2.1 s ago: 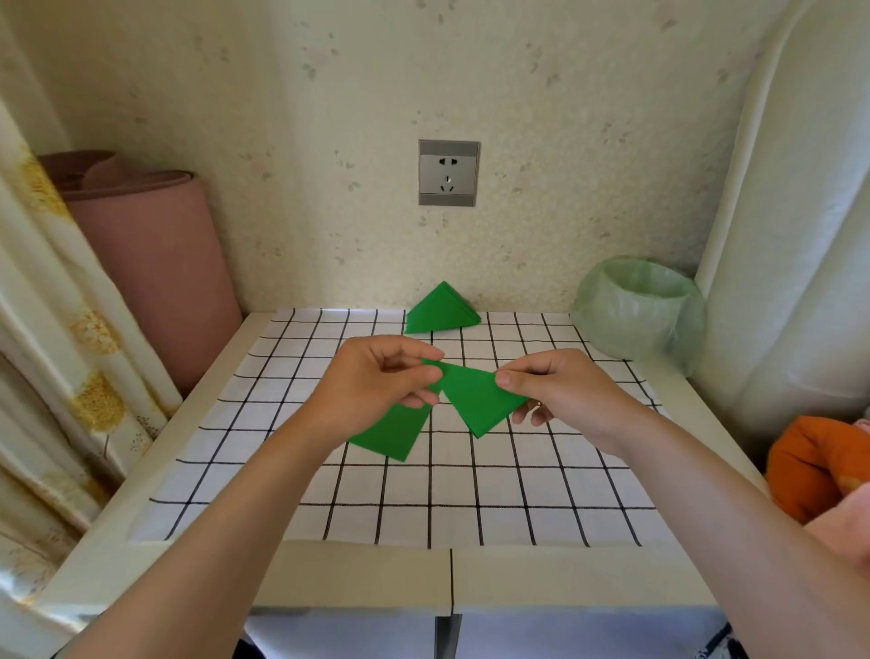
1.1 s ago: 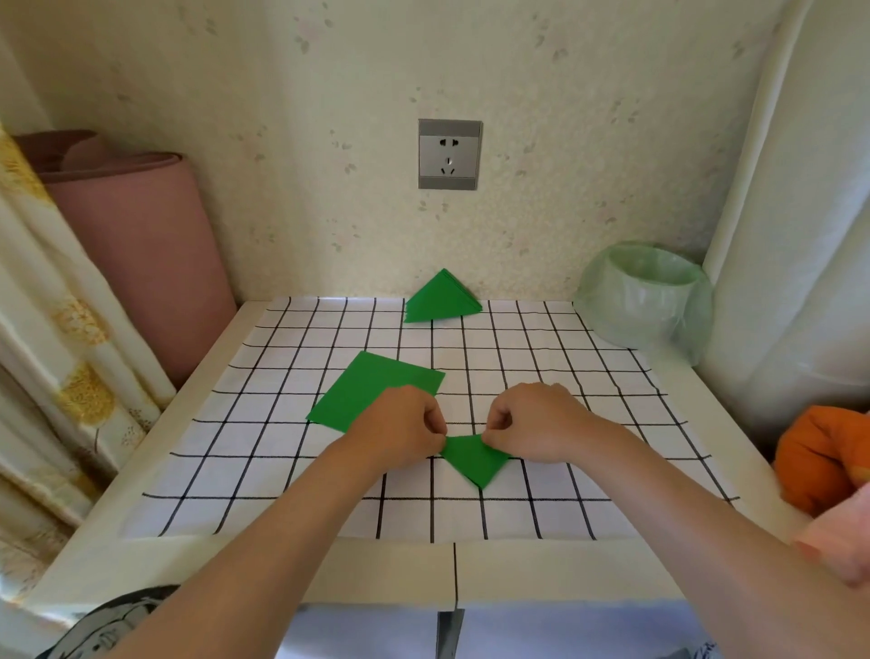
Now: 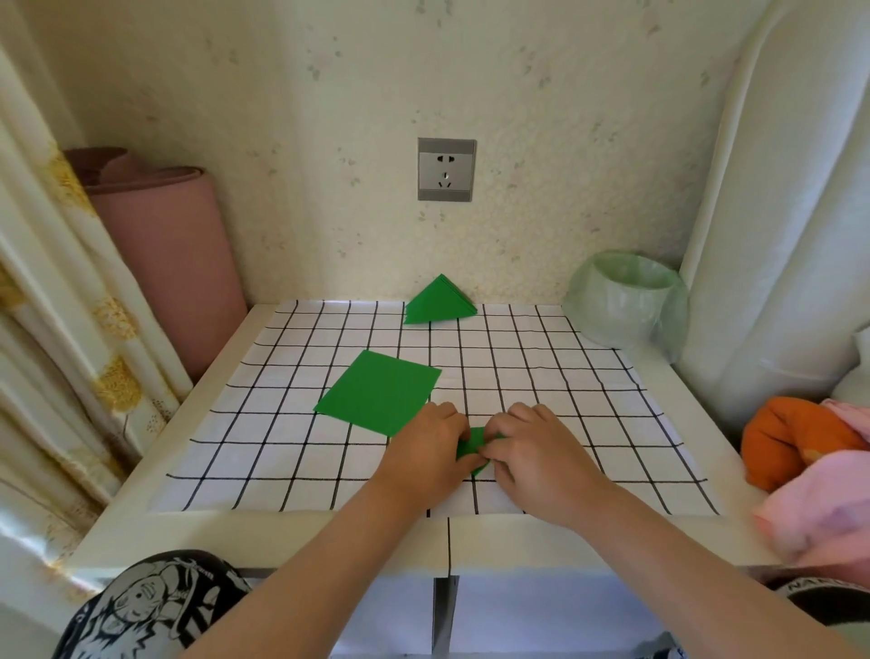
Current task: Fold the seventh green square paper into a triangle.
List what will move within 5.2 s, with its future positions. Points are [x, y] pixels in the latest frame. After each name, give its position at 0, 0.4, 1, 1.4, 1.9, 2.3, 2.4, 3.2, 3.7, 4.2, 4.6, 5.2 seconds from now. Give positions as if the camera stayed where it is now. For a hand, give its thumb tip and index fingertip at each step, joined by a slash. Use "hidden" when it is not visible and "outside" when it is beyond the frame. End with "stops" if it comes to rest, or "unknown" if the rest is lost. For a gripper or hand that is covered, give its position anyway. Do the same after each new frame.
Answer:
green paper triangle: [473, 443] [493, 438] [491, 439] [472, 446] [466, 447] [484, 449] [485, 449] [478, 451] [479, 427] [478, 448] [466, 452] [422, 417]
left hand: [487, 452]/[466, 436] [482, 454]/[475, 449] [486, 462]/[510, 433] [431, 427]/[459, 415] [429, 436]/[437, 437] [470, 470]/[487, 456] [483, 480]/[497, 454] [489, 476]/[482, 454] [467, 406]/[474, 418] [464, 411]/[460, 422] [458, 413]/[453, 418] [405, 389]/[405, 393]
right hand: [498, 459]/[487, 464] [523, 480]/[491, 467] [546, 456]/[523, 430] [509, 454]/[487, 452] [502, 458]/[491, 464] [516, 460]/[485, 462] [526, 458]/[489, 454] [502, 454]/[486, 448] [490, 410]/[484, 416] [485, 407]/[481, 414] [467, 414]/[464, 421] [507, 389]/[501, 398]

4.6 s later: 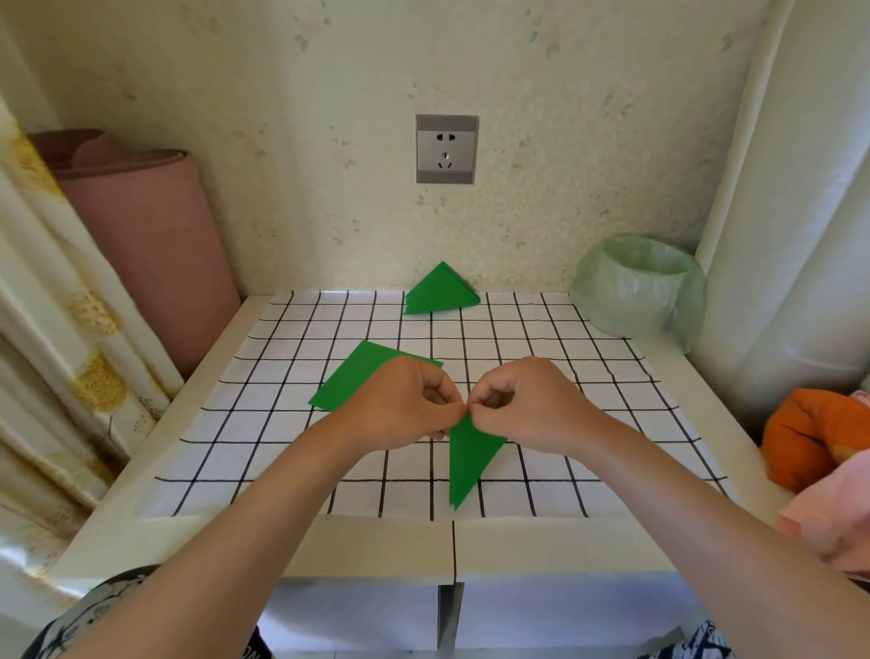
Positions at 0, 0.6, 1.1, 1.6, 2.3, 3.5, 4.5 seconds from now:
green paper triangle: [470, 451] [423, 414] [433, 432] [435, 420] [451, 403] [506, 376] [443, 311]
left hand: [462, 410]/[456, 415] [405, 385]/[405, 389] [436, 399]/[440, 401] [420, 389]/[424, 395] [446, 362]/[450, 366] [409, 396]/[411, 407] [413, 324]/[418, 317]
right hand: [471, 411]/[468, 419] [513, 384]/[508, 394] [457, 407]/[457, 413] [465, 395]/[462, 400] [479, 386]/[476, 393] [512, 338]/[505, 342] [473, 316]/[471, 311]

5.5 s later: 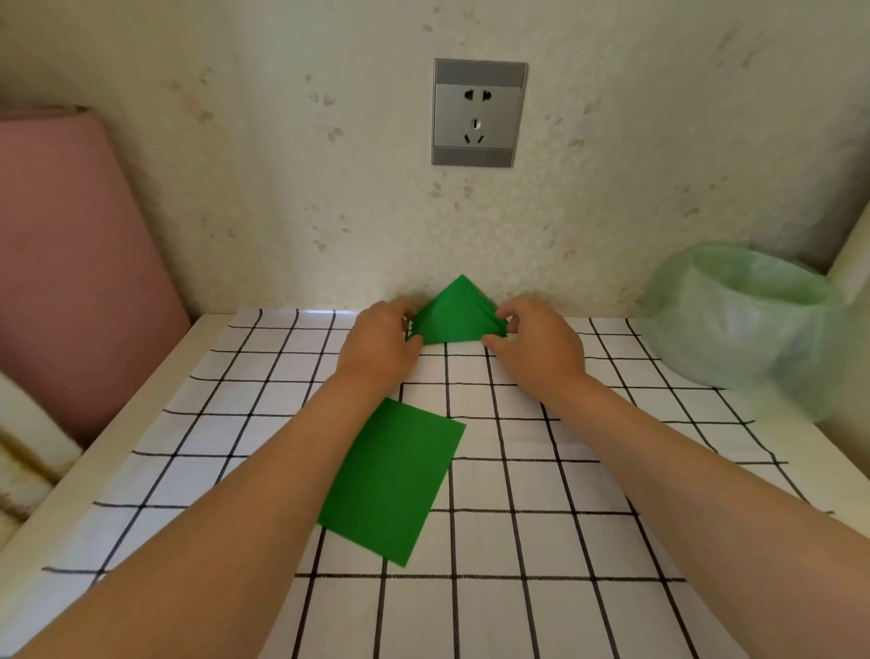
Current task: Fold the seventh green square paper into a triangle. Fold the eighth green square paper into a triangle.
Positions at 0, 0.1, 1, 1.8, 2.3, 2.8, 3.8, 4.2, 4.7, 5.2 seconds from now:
green square paper: [393, 476] [393, 476] [340, 486] [389, 521] [493, 582] [490, 567] [500, 521] [498, 522] [499, 531] [507, 544]
left hand: [415, 333]/[415, 309] [413, 334]/[406, 305] [342, 535]/[339, 442] [350, 537]/[370, 511] [464, 597]/[430, 624] [476, 555]/[451, 550] [472, 460]/[501, 437] [476, 455]/[491, 417] [478, 454]/[500, 420] [483, 463]/[510, 439]
right hand: [487, 334]/[499, 312] [486, 334]/[496, 311] [360, 548]/[361, 463] [439, 529]/[466, 534] [532, 502]/[503, 480] [475, 491]/[474, 468] [500, 452]/[480, 446] [504, 450]/[500, 481] [511, 452]/[509, 485] [502, 461]/[491, 458]

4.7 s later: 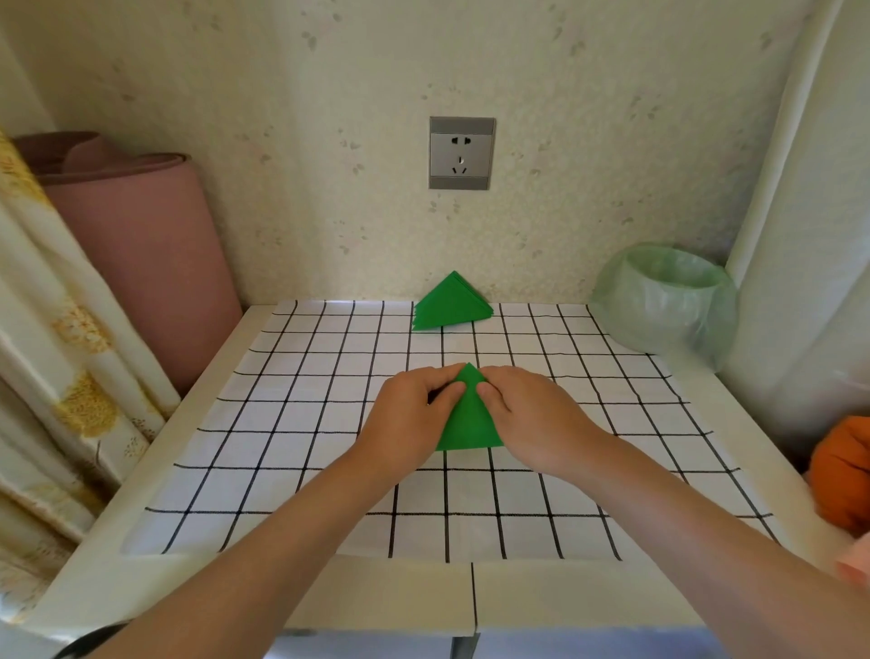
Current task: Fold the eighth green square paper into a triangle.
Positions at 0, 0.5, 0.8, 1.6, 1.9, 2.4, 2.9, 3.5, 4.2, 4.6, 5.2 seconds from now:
green square paper: [469, 419] [475, 429] [488, 444] [472, 461] [476, 463] [483, 466] [470, 455] [463, 456] [470, 468] [463, 472] [470, 458]
left hand: [459, 382]/[474, 362] [463, 388]/[481, 375] [467, 405]/[490, 391] [470, 426]/[465, 410] [469, 428]/[475, 420] [458, 470]/[464, 477] [455, 505]/[471, 490] [475, 524]/[486, 508] [438, 511]/[427, 515] [393, 502]/[385, 508] [486, 514]/[473, 512]
right hand: [480, 380]/[480, 404] [475, 388]/[469, 389] [479, 412]/[479, 412] [469, 421]/[475, 410] [477, 420]/[472, 431] [481, 421]/[478, 436] [482, 423]/[481, 437] [506, 474]/[498, 481] [505, 513]/[504, 521] stops

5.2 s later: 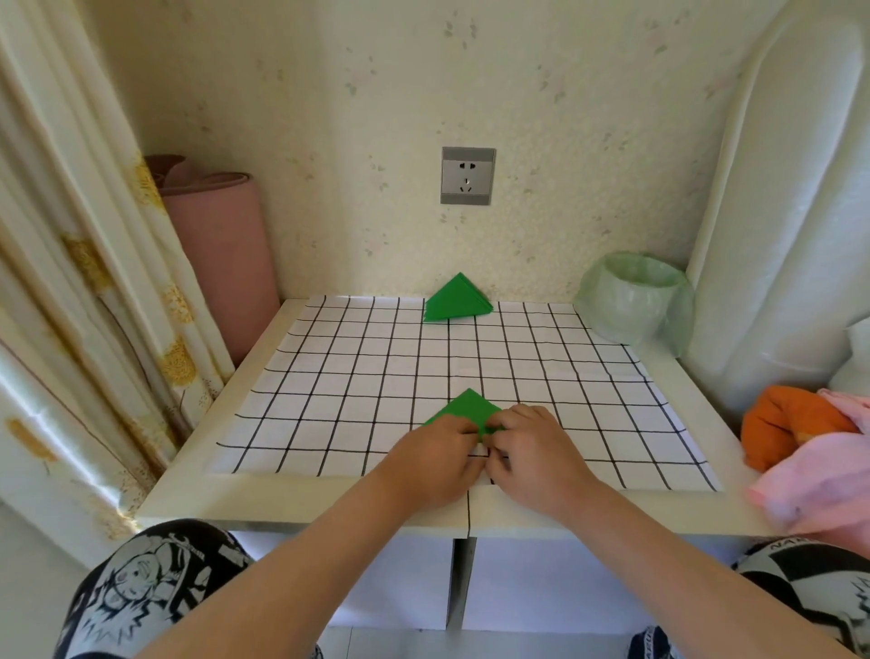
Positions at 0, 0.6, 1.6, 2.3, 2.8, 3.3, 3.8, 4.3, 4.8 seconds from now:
green square paper: [469, 412] [489, 421] [481, 407] [480, 392] [467, 385] [460, 372] [465, 382] [483, 354] [468, 388]
left hand: [480, 451]/[470, 454] [498, 454]/[488, 447] [482, 427]/[488, 416] [479, 369]/[481, 374] [464, 357]/[468, 364] [450, 350]/[453, 357] [465, 356]/[469, 364] [410, 347]/[414, 353] [469, 361]/[477, 344]
right hand: [495, 448]/[494, 459] [555, 444]/[551, 454] [499, 411]/[500, 423] [488, 373]/[482, 375] [495, 365]/[495, 371] [493, 353]/[489, 341] [484, 359]/[480, 367] [520, 332]/[513, 338] [488, 359]/[483, 363]

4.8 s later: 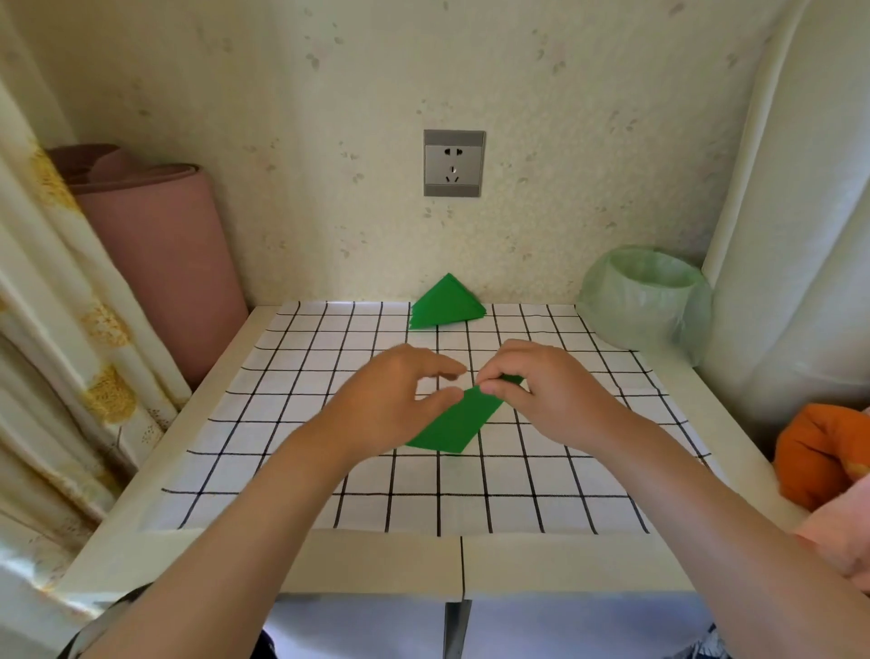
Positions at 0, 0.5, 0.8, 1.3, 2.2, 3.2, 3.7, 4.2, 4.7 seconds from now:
green square paper: [458, 419] [435, 375] [445, 375] [459, 366] [479, 387] [474, 455] [479, 464] [487, 455] [505, 451]
left hand: [458, 388]/[467, 366] [406, 360]/[419, 364] [419, 365]/[436, 368] [457, 400]/[467, 363] [449, 365]/[451, 351] [447, 435]/[450, 435] [455, 442]/[478, 447] [496, 465]/[473, 453] [494, 463]/[500, 464]
right hand: [481, 383]/[475, 387] [517, 388]/[473, 366] [470, 405]/[465, 381] [478, 369]/[480, 381] [501, 376]/[493, 374] [483, 427]/[485, 431] [479, 432]/[479, 423] [506, 467]/[503, 478] [527, 481]/[500, 479]

